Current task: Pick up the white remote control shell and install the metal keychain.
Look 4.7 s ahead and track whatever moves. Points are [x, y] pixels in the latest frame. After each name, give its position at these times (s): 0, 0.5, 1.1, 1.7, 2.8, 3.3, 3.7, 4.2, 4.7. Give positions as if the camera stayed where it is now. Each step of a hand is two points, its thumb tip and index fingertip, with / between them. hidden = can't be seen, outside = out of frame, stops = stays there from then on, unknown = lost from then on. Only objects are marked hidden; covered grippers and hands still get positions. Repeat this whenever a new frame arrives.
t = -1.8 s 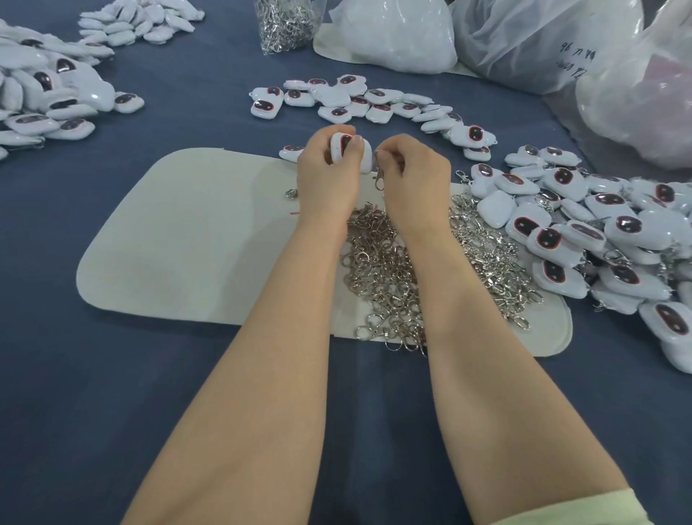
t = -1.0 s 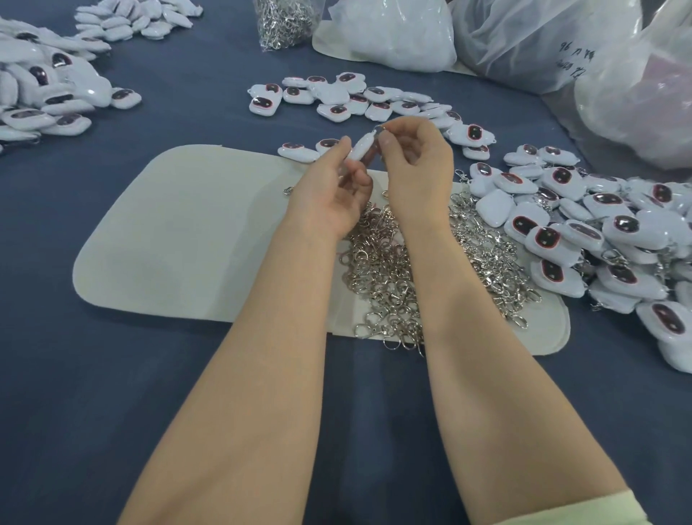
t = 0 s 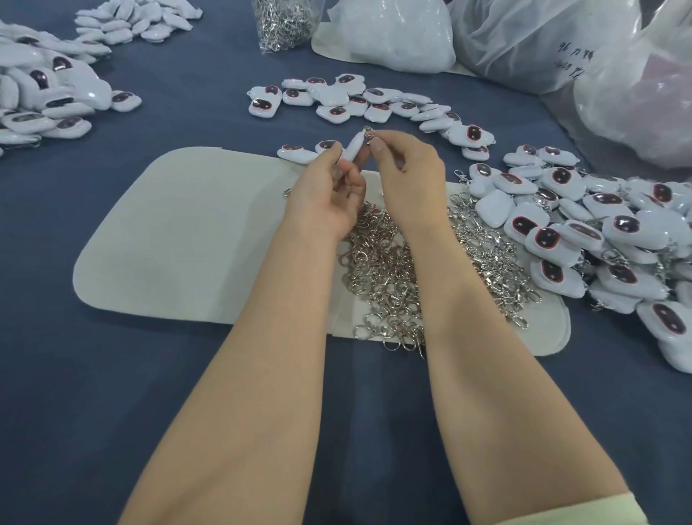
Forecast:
white remote control shell: [354, 146] [356, 148] [342, 142] [344, 141] [386, 148] [538, 214] stops
metal keychain clasp: [369, 135] [369, 129] [371, 146] [371, 141] [388, 188] hidden hidden hidden hidden
left hand: [346, 145]/[354, 151] [349, 148]/[356, 155] [336, 132]/[333, 119] [332, 132]/[333, 125] [351, 132]/[340, 106] [347, 147]/[350, 132] [355, 114]/[357, 103] [334, 100]/[338, 94] [335, 92]/[330, 86]
right hand: [376, 140]/[363, 133] [378, 134]/[372, 132] [383, 144]/[377, 148] [374, 147]/[371, 146] [388, 143]/[390, 159] [444, 130]/[441, 128] [388, 119]/[387, 109] [364, 104]/[368, 93] [361, 97]/[362, 86]

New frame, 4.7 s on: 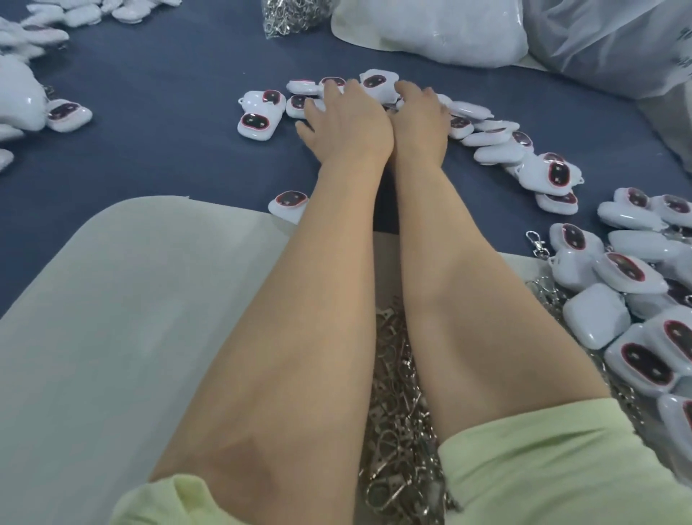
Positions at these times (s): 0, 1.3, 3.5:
bunch of white remote shells: [387, 102] [380, 144] [414, 194]
left hand: [361, 101]/[353, 90] [339, 120]/[328, 96] [393, 147]/[391, 144]
right hand: [396, 107]/[397, 89] [392, 90]/[389, 99] [423, 133]/[422, 148]

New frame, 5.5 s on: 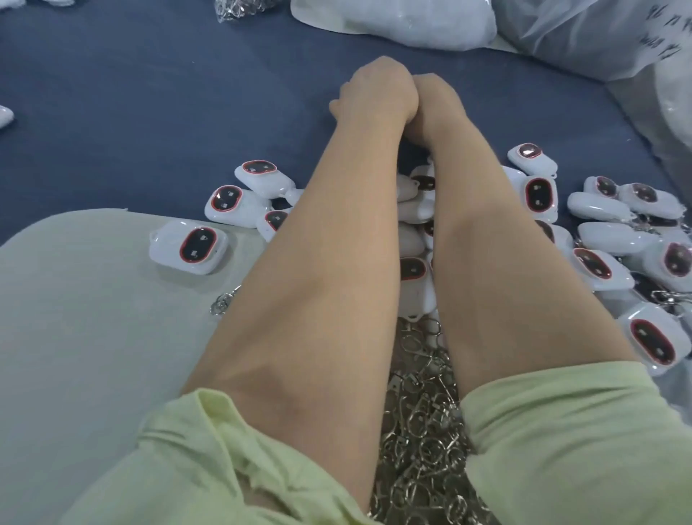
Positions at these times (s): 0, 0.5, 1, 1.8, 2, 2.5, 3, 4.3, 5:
bunch of white remote shells: hidden hidden [421, 240] [404, 356] stops
white remote control shell: hidden hidden [425, 150] [451, 226] [385, 260] [371, 299] [345, 288] [385, 294] [375, 287]
metal keychain clasp: hidden hidden hidden hidden hidden hidden [433, 305] [422, 283] [411, 293]

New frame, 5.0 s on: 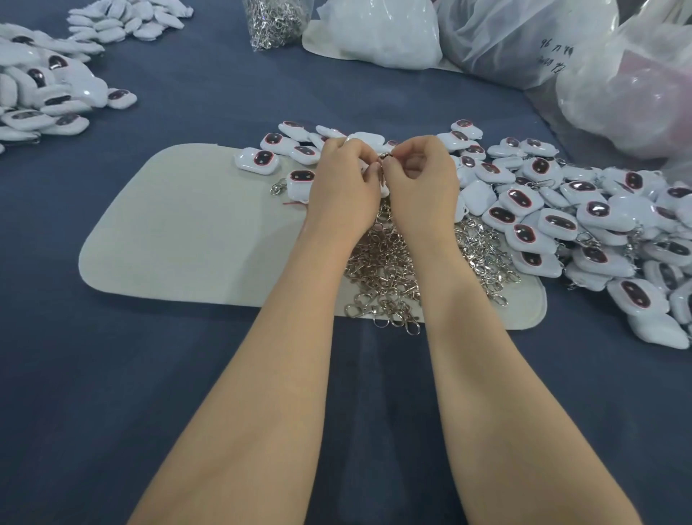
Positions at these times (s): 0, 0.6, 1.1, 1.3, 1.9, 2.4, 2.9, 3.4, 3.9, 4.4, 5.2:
white remote control shell: [364, 168] [363, 169] [357, 168] [365, 165] [375, 163] [375, 165] [370, 165] [370, 149] [361, 146] [365, 143] [373, 152]
metal keychain clasp: [383, 165] [379, 160] [372, 163] [383, 162] [396, 178] [393, 182] [387, 177] [390, 139] [390, 150] [392, 155] [421, 154]
left hand: [370, 160]/[374, 160] [364, 160]/[368, 161] [358, 164]/[364, 163] [370, 159]/[377, 150] [384, 165]/[380, 145] [377, 162]/[373, 139] [371, 162]/[370, 140] [367, 149]/[373, 141] [357, 141]/[353, 133] [358, 137]/[359, 129] [364, 150]/[368, 150]
right hand: [392, 161]/[393, 153] [382, 166]/[383, 158] [377, 175]/[376, 169] [392, 168]/[393, 162] [405, 175]/[404, 168] [403, 174]/[403, 168] [396, 176]/[390, 173] [390, 149]/[386, 142] [401, 156]/[396, 158] [384, 165]/[385, 155] [414, 149]/[406, 139]

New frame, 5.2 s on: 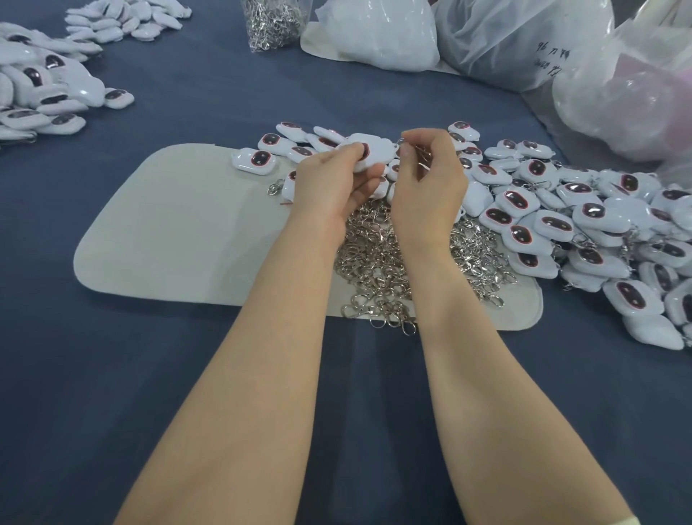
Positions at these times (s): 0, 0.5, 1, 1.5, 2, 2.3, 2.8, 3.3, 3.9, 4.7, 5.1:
white remote control shell: [370, 152] [368, 142] [356, 148] [367, 147] [368, 149] [364, 138] [359, 146] [570, 190] stops
metal keychain clasp: [417, 155] [389, 153] [381, 152] [387, 154] [395, 148] [387, 152] [374, 187] hidden hidden hidden hidden
white remote control shell: hidden hidden hidden hidden hidden hidden hidden [444, 164] [406, 159] [353, 162] [366, 166]
metal keychain clasp: hidden hidden hidden hidden hidden hidden hidden hidden hidden [372, 203] [393, 167]
left hand: [361, 150]/[365, 150] [365, 131]/[369, 114] [339, 143]/[338, 139] [356, 148]/[363, 149] [355, 144]/[357, 141] [361, 136]/[370, 116] [354, 136]/[350, 117] [335, 151]/[340, 139] [382, 160]/[384, 164] [353, 164]/[330, 160] [366, 169]/[353, 152]
right hand: [411, 149]/[403, 139] [395, 162]/[383, 155] [381, 157]/[378, 152] [393, 144]/[393, 143] [402, 144]/[399, 144] [390, 163]/[383, 170] [374, 151]/[363, 170] [439, 161]/[461, 140] [403, 147]/[405, 140] [367, 206]/[364, 203] [394, 167]/[383, 168]

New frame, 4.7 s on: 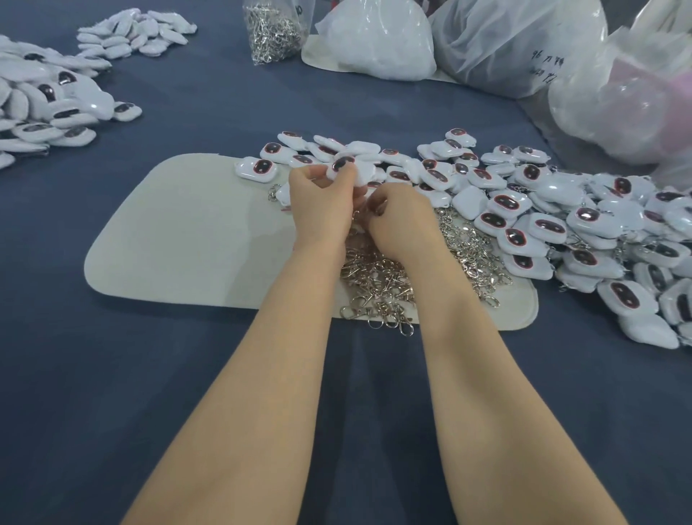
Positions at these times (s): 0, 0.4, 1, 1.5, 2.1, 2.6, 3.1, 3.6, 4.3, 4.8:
white remote control shell: [351, 170] [364, 173] [363, 177] [365, 182] [362, 185] stops
metal keychain clasp: [370, 209] [390, 174] [389, 168] [392, 169] [381, 167] [373, 168] [372, 168] [374, 170] [378, 167] [373, 169]
left hand: [351, 172]/[329, 168] [363, 176]/[351, 160] [360, 176]/[359, 155] [372, 178]/[373, 166] [372, 173]/[379, 174] [362, 169]/[368, 171] [357, 172]/[365, 172] [360, 170]/[369, 169] [363, 172]/[371, 168] [354, 170]/[361, 170]
right hand: [365, 211]/[362, 208] [390, 173]/[381, 175] [393, 172]/[388, 167] [400, 174]/[395, 166] [386, 172]/[379, 164] [380, 174]/[374, 165] [378, 175]/[378, 170] [377, 178]/[378, 173] [380, 172]/[384, 169] [376, 178]/[376, 171]

